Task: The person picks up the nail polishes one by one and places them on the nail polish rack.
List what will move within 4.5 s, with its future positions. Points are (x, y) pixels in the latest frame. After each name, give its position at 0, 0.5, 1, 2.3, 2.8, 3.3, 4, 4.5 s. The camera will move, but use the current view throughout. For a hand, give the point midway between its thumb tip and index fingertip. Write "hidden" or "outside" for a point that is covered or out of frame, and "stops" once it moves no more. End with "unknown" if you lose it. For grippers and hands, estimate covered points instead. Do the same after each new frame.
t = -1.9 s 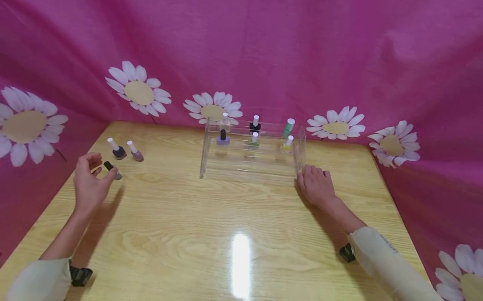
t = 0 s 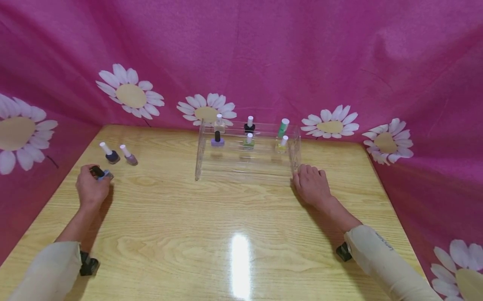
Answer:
light blue nail polish with black cap: (102, 173) (122, 163) (152, 159) (200, 152) (208, 150) (213, 151) (216, 154) (216, 155)
left hand: (112, 170) (132, 162) (159, 158) (205, 151) (212, 150) (216, 150) (220, 153) (220, 154)

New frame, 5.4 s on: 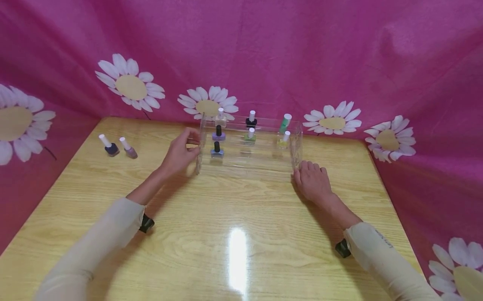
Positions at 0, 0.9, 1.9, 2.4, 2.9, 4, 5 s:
mauve nail polish with white cap: (128, 148) (128, 148) (128, 147) (128, 146) (127, 146) (145, 144) (177, 144)
left hand: (204, 143) (140, 147) (136, 148) (137, 147) (136, 148) (154, 143) (183, 142)

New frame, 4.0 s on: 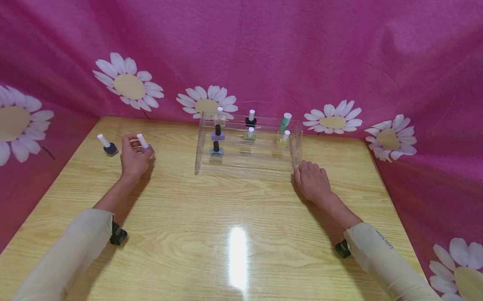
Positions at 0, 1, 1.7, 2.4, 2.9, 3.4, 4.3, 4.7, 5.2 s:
mauve nail polish with white cap: (144, 144) (176, 144) (196, 143) (223, 147) (239, 150) (243, 148) (247, 150) stops
left hand: (153, 143) (182, 142) (202, 142) (228, 146) (243, 148) (248, 146) (252, 148) stops

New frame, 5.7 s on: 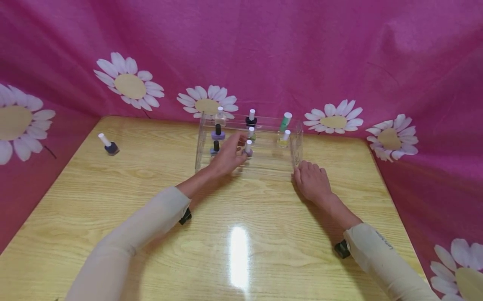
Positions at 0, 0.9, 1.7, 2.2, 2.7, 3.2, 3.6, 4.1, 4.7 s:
dark navy nail polish with white cap: (109, 145) (109, 145) (109, 145) (109, 145) (109, 145) (109, 145) (109, 144) (110, 144) (124, 142)
left hand: (250, 146) (199, 139) (130, 147) (116, 146) (115, 146) (116, 143) (116, 141) (117, 141) (132, 140)

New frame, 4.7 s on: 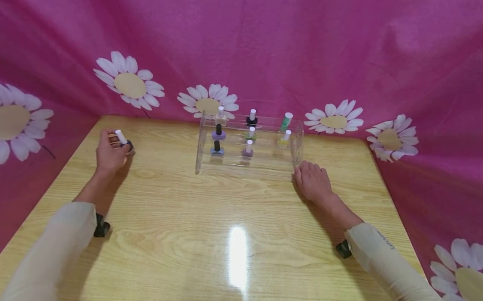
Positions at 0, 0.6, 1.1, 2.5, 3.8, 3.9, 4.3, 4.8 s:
dark navy nail polish with white cap: (125, 141) (145, 139) (162, 139) (223, 134) (273, 153) (274, 153) (278, 151) (284, 150)
left hand: (132, 140) (152, 137) (168, 136) (228, 132) (277, 151) (278, 151) (282, 149) (288, 148)

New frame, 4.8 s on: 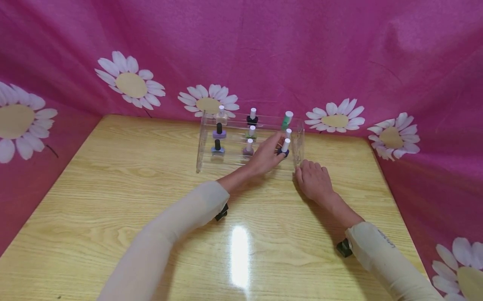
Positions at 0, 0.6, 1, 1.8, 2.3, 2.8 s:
left hand: (288, 146) (290, 147) (290, 149) (285, 149) (277, 149) (262, 148)

